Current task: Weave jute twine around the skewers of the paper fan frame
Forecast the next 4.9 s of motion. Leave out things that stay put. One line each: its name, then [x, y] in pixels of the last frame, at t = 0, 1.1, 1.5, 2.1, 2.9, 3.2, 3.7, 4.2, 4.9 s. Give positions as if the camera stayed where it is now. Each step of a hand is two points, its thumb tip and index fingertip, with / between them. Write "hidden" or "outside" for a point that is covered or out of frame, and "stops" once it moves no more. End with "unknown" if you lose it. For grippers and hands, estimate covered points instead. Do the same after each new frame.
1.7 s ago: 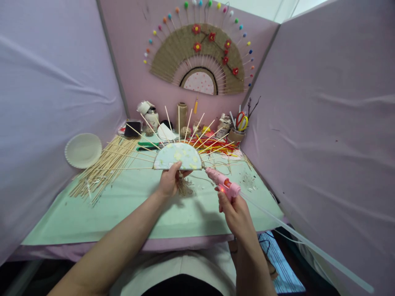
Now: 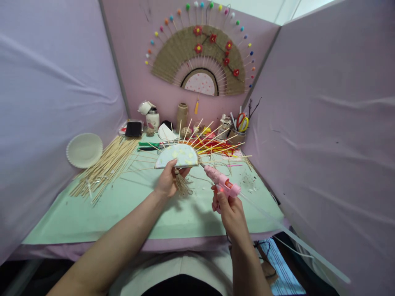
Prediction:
paper fan frame with skewers: [177, 155] [177, 155] [178, 155] [177, 155] [166, 150] [166, 148] [164, 146] [166, 148] [169, 149]
pink hot glue gun: [222, 183] [222, 183] [224, 183] [222, 183] [241, 180] [246, 180] [248, 184] stops
jute twine strand: [201, 178] [201, 178] [201, 178] [201, 178] [201, 178] [201, 178] [194, 156] stops
left hand: [177, 158]/[179, 153] [177, 159]/[179, 153] [178, 159]/[179, 153] [178, 159]/[179, 153] [166, 153]/[166, 146] [165, 152]/[167, 146] [165, 151]/[166, 145] [170, 153]/[170, 147] [172, 155]/[171, 148]

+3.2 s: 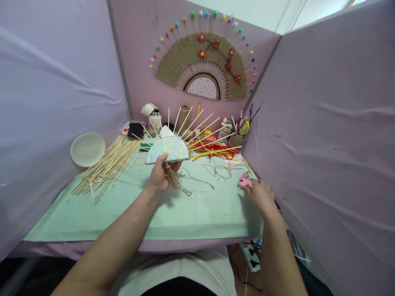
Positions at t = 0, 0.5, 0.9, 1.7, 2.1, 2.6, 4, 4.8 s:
paper fan frame with skewers: [168, 149] [166, 147] [168, 149] [171, 150] [170, 150] [173, 151] [168, 150] [170, 162]
jute twine strand: [208, 174] [196, 158] [196, 158] [196, 160] [198, 159] [197, 161] [191, 163] [191, 171]
left hand: [167, 153]/[169, 147] [167, 152]/[168, 146] [172, 154]/[172, 148] [174, 156]/[173, 149] [172, 155]/[172, 150] [175, 157]/[174, 149] [164, 153]/[172, 148] [166, 163]/[174, 158]
right hand: [242, 184]/[246, 181] [198, 154]/[198, 154] [198, 155]/[197, 155] [196, 157]/[194, 158] [198, 157]/[196, 158] [197, 158]/[196, 159] [190, 160]/[190, 152] [184, 168]/[186, 173]

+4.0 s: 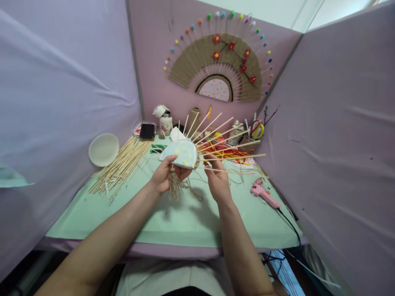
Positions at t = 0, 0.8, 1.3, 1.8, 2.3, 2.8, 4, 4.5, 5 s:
paper fan frame with skewers: [181, 153] [183, 165] [176, 162] [166, 159] [174, 162] [191, 180] [176, 167] [177, 170] [183, 173]
jute twine strand: [204, 167] [203, 175] [210, 170] [223, 172] [220, 168] hidden [225, 171] stops
left hand: [177, 156]/[185, 151] [179, 166]/[186, 161] [172, 162]/[177, 159] [162, 159]/[167, 156] [169, 163]/[175, 160] [185, 180]/[192, 179] [170, 167]/[177, 162] [171, 170]/[178, 163] [177, 174]/[183, 168]
right hand: [205, 164]/[204, 156] [198, 173]/[200, 177] [209, 166]/[211, 169] [232, 165]/[232, 167] [224, 162]/[224, 167] unknown

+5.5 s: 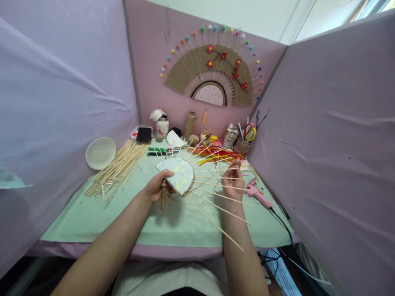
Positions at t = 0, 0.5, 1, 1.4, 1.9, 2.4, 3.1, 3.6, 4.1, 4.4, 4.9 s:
paper fan frame with skewers: [178, 173] [187, 187] [178, 174] [179, 168] [179, 165] [181, 167] [183, 167] [210, 148] [199, 144] [187, 135] [179, 150]
jute twine strand: [220, 175] [220, 176] [215, 172] [215, 169] [220, 173] [225, 175] [229, 175] [246, 175] [228, 174] stops
left hand: [174, 175]/[180, 170] [181, 189]/[190, 184] [171, 174]/[182, 165] [175, 171]/[182, 165] [185, 173]/[183, 163] [187, 174]/[187, 163] [187, 174]/[188, 164] [200, 165]/[197, 162] [204, 165]/[209, 146] [187, 158]/[178, 141] [170, 157]/[163, 148]
right hand: [233, 165]/[241, 161] [191, 174]/[194, 163] [212, 169]/[216, 168] [210, 170]/[217, 164] [207, 169]/[206, 168] [204, 170]/[206, 169] [204, 171]/[206, 164] [219, 156]/[222, 149] [202, 154]/[207, 145] [185, 156]/[184, 139] [176, 164]/[177, 146]

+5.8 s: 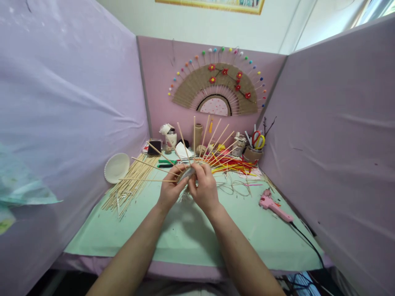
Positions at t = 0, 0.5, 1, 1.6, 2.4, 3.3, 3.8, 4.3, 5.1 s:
paper fan frame with skewers: [189, 170] [191, 172] [189, 173] [182, 174] [182, 173] [179, 174] stops
jute twine strand: [233, 187] [233, 188] [209, 181] [205, 168] [207, 147] [215, 179] [221, 180] [229, 174] [229, 170]
left hand: [189, 178]/[187, 167] [183, 172]/[181, 166] [180, 171]/[177, 167] [173, 171]/[170, 169] [173, 171]/[171, 168] [167, 169]/[163, 167] stops
right hand: [193, 177]/[189, 163] [198, 171]/[201, 166] [201, 164]/[202, 166] [207, 146]/[208, 150] [214, 115]/[210, 119] [216, 168]/[218, 173] [224, 165]/[225, 170] [234, 152]/[235, 156] [232, 145]/[232, 148]

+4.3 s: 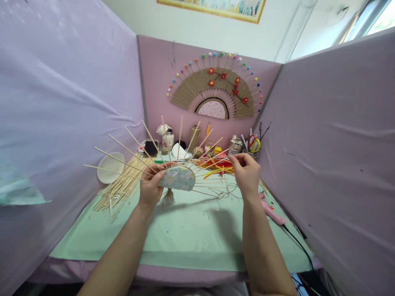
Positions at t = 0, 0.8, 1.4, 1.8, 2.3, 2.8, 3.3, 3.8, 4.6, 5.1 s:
paper fan frame with skewers: [177, 178] [176, 176] [173, 174] [176, 175] [175, 177] [186, 180] [200, 174] [181, 172] [158, 154] [162, 155]
jute twine strand: [226, 177] [226, 173] [203, 189] [213, 187] [211, 201] [223, 199] [232, 207] [232, 207] [212, 185] [206, 188]
left hand: [166, 171]/[162, 169] [164, 170]/[160, 169] [160, 169]/[156, 168] [162, 169]/[158, 168] [157, 169]/[153, 168] [170, 170]/[169, 165] [202, 187]/[204, 190] [187, 178]/[187, 177] [168, 160]/[163, 158] [167, 159]/[166, 158]
right hand: [230, 155]/[231, 159] [229, 147]/[229, 151] [205, 192]/[207, 196] [202, 184]/[205, 179] [180, 203]/[183, 208] [195, 193]/[194, 187] [206, 187]/[205, 182] [194, 190]/[198, 180] [207, 187]/[215, 183] [206, 189]/[201, 193]

